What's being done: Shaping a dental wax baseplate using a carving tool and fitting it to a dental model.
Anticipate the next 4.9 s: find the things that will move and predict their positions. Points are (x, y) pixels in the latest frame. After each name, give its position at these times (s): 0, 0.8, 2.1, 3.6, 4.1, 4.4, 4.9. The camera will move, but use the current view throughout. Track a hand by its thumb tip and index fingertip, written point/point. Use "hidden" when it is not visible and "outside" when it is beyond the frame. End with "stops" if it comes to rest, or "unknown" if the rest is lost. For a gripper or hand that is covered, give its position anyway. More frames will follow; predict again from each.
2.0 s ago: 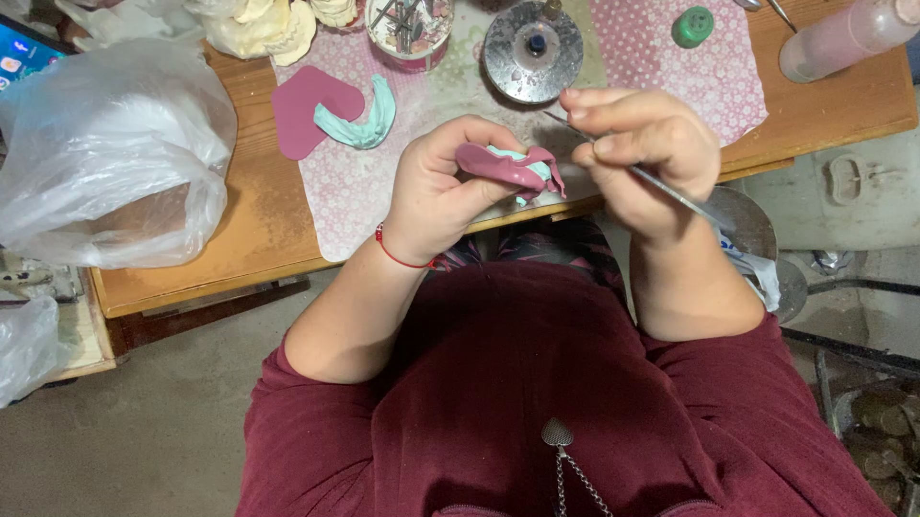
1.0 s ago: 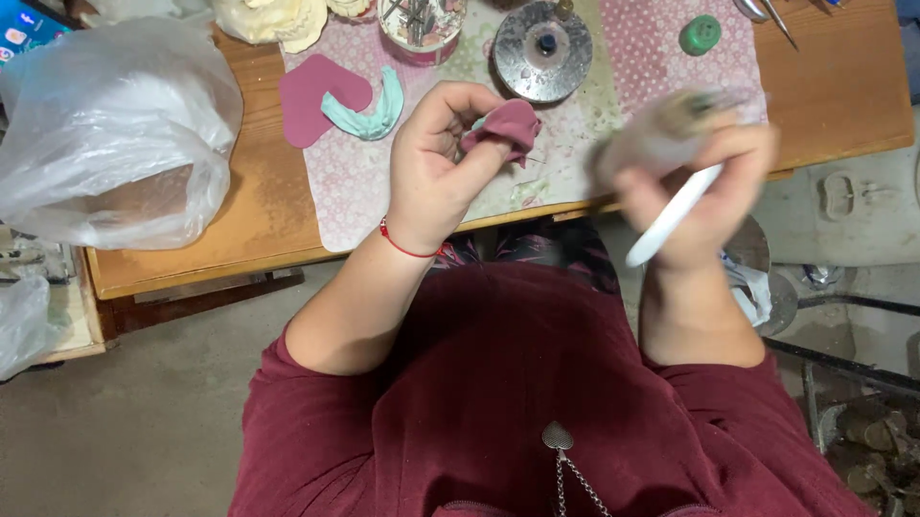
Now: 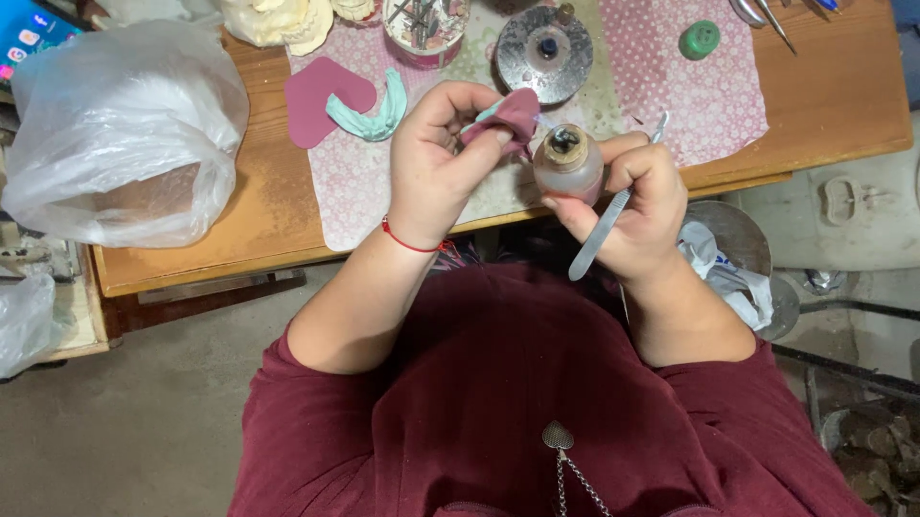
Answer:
mint dental model with pink wax baseplate: (505, 119) (522, 134) (532, 152) (531, 148) (525, 147) (526, 150) (545, 167)
metal carving scalpel: (617, 205) (871, 120) (643, 205) (629, 214) (626, 215) (631, 219) (659, 197)
plastic alcohol torch bottle: (568, 165) (868, 64) (864, 58) stops
left hand: (506, 134)/(501, 108) (522, 144)/(522, 112) (540, 165)/(555, 132) (533, 157)/(539, 118) (529, 158)/(533, 114) (531, 160)/(534, 114) (543, 172)/(556, 139)
right hand: (549, 200)/(619, 190) (834, 79)/(901, 97) (571, 180)/(606, 190) (576, 187)/(606, 197) (568, 193)/(595, 200) (574, 196)/(598, 205) (603, 167)/(621, 177)

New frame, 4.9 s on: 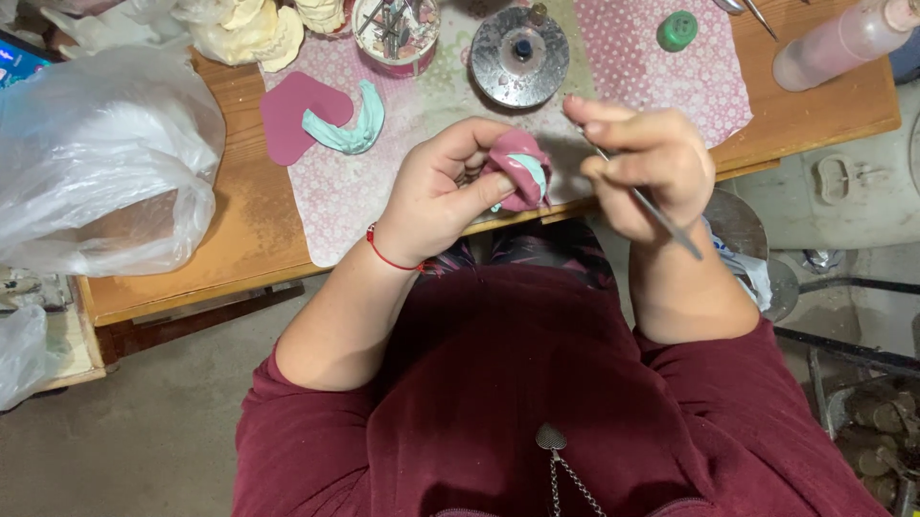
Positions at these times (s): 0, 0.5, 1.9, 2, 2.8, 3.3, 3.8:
mint dental model with pink wax baseplate: (520, 171) (501, 170) (491, 168) stops
metal carving scalpel: (638, 194) (633, 187) (592, 248) (593, 248) (626, 226) (618, 229) (612, 236)
left hand: (519, 177)/(530, 142) (513, 172)/(503, 154) (491, 158)/(492, 165) (489, 159)/(490, 165) (506, 168)/(499, 141) (505, 171)/(498, 145) (516, 182)/(505, 145)
right hand: (580, 167)/(599, 176) (594, 166)/(586, 130) (522, 206)/(546, 225) (525, 205)/(550, 224) (541, 210)/(574, 215) (538, 204)/(567, 219) (536, 209)/(562, 220)

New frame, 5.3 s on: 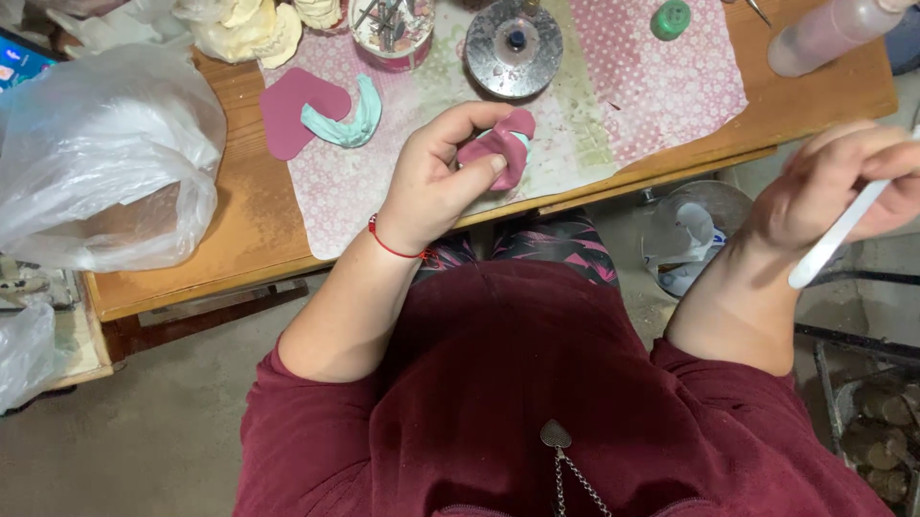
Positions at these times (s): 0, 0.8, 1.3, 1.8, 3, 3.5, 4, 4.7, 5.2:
mint dental model with pink wax baseplate: (499, 149) (499, 157) (490, 142) (499, 125) (508, 145) (511, 150) (517, 162) stops
metal carving scalpel: (857, 211) (804, 171) (835, 87) (620, 200) (853, 92) (660, 190) (598, 181) (591, 190) (606, 182)
plastic alcohol torch bottle: (834, 32) (834, 32) (823, 29) (565, 155) (847, 30) (834, 29) stops
left hand: (499, 162)/(516, 120) (500, 161)/(492, 136) (487, 144)/(489, 117) (473, 129)/(497, 93) (505, 152)/(510, 128) (503, 158)/(510, 133) (504, 164)/(515, 143) (507, 157)/(511, 141) (509, 158)/(521, 146)
right hand: (855, 132)/(861, 173) (818, 113)/(848, 112) (803, 35)/(860, 55) (550, 198)/(616, 170) (820, 33)/(885, 61) (613, 157)/(605, 126) (513, 185)/(528, 154) (504, 206)/(529, 159) (523, 179)/(536, 159)

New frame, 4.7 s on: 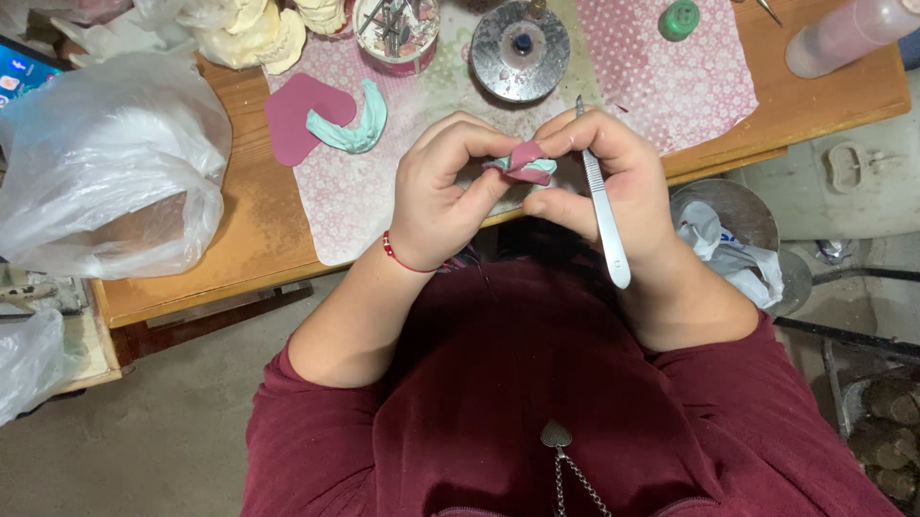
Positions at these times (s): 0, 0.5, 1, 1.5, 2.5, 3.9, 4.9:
mint dental model with pink wax baseplate: (523, 165) (526, 165) (496, 161) (501, 140) (504, 123) stops
metal carving scalpel: (599, 195) (614, 187) (877, 105) (858, 89) (654, 187) (612, 201) (732, 172)
plastic alcohol torch bottle: (851, 33) (851, 33) (856, 28) (851, 29) (613, 137) (561, 159) (726, 90)
left hand: (513, 163)/(517, 147) (515, 163)/(527, 151) (498, 143)/(489, 105) (499, 147)/(487, 88) (514, 169)/(484, 78) (509, 157)/(494, 103) (501, 151)/(492, 106)
right hand: (510, 212)/(536, 164) (530, 185)/(543, 164) (858, 39)/(907, 45) (829, 38)/(881, 63) (593, 176)/(662, 155) (554, 184)/(616, 184) (700, 114)/(766, 124)

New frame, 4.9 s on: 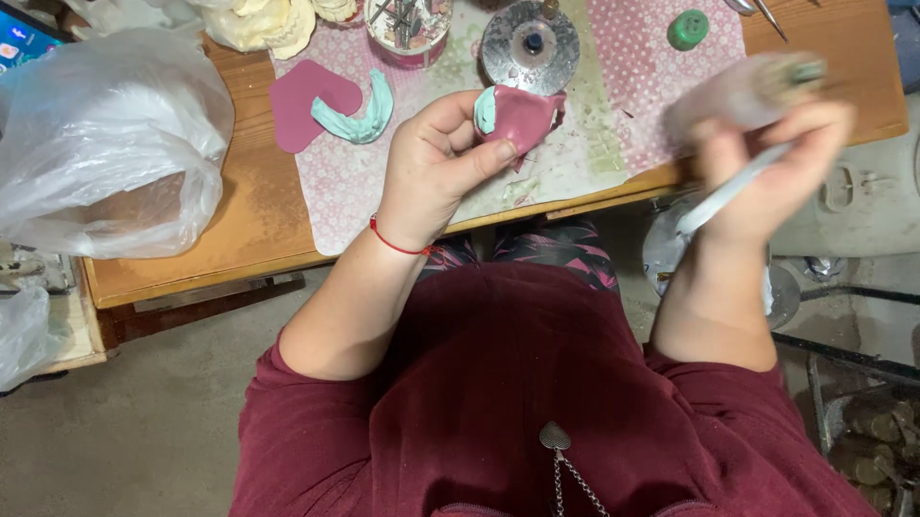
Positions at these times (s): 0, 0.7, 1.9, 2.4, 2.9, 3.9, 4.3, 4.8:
mint dental model with pink wax baseplate: (515, 118) (514, 144) (504, 144) stops
metal carving scalpel: (739, 182) (859, 213) (588, 211) (579, 215) (584, 220) (604, 214) (613, 215) (617, 210)
plastic alcohol torch bottle: (740, 101) (845, 63) stops
left hand: (513, 150)/(507, 104) (508, 148)/(516, 112) (515, 157)/(513, 124) (511, 158)/(510, 126) (511, 156)/(507, 119) stops
right hand: (711, 124)/(774, 138) (902, 184)/(841, 123) (530, 162)/(551, 173) (529, 164)/(551, 185) (524, 172)/(555, 192) (537, 175)/(561, 189) (544, 179)/(564, 192) (552, 179)/(575, 198)

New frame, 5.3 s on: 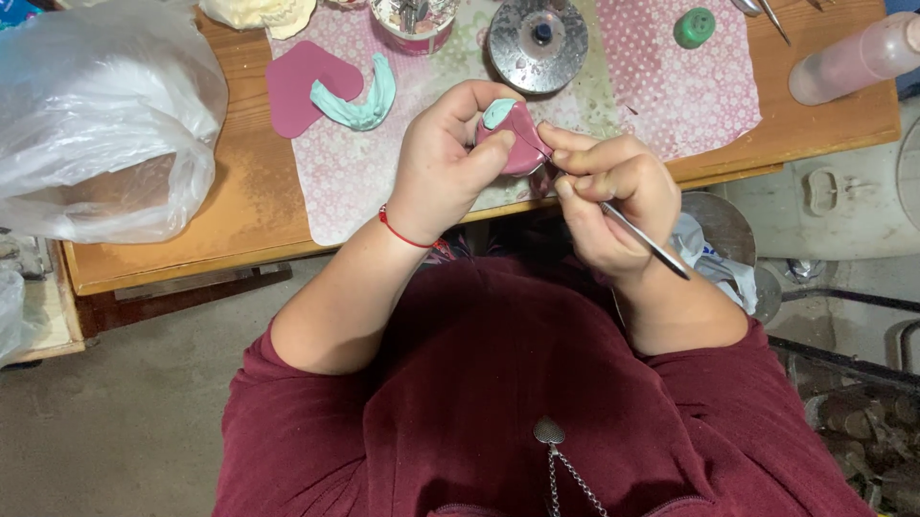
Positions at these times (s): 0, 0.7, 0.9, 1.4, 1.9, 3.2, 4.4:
mint dental model with pink wax baseplate: (510, 135) (510, 137) (508, 135) (503, 124) (511, 137) (499, 131) (474, 159)
metal carving scalpel: (612, 214) (608, 223) (601, 225) (624, 232) (654, 184) (846, 289) (668, 78)
thin pink wax strip: hidden (525, 196) (521, 199) (525, 173) (556, 146) (795, 274) hidden
left hand: (506, 138)/(517, 105) (515, 137)/(518, 104) (511, 134)/(515, 103) (501, 121)/(503, 94) (514, 135)/(517, 101) (504, 137)/(481, 105) (459, 172)/(456, 145)
right hand: (562, 180)/(589, 197) (575, 201)/(597, 206) (566, 199)/(592, 208) (581, 202)/(600, 208) (573, 150)/(624, 163) (810, 257)/(835, 268) unknown

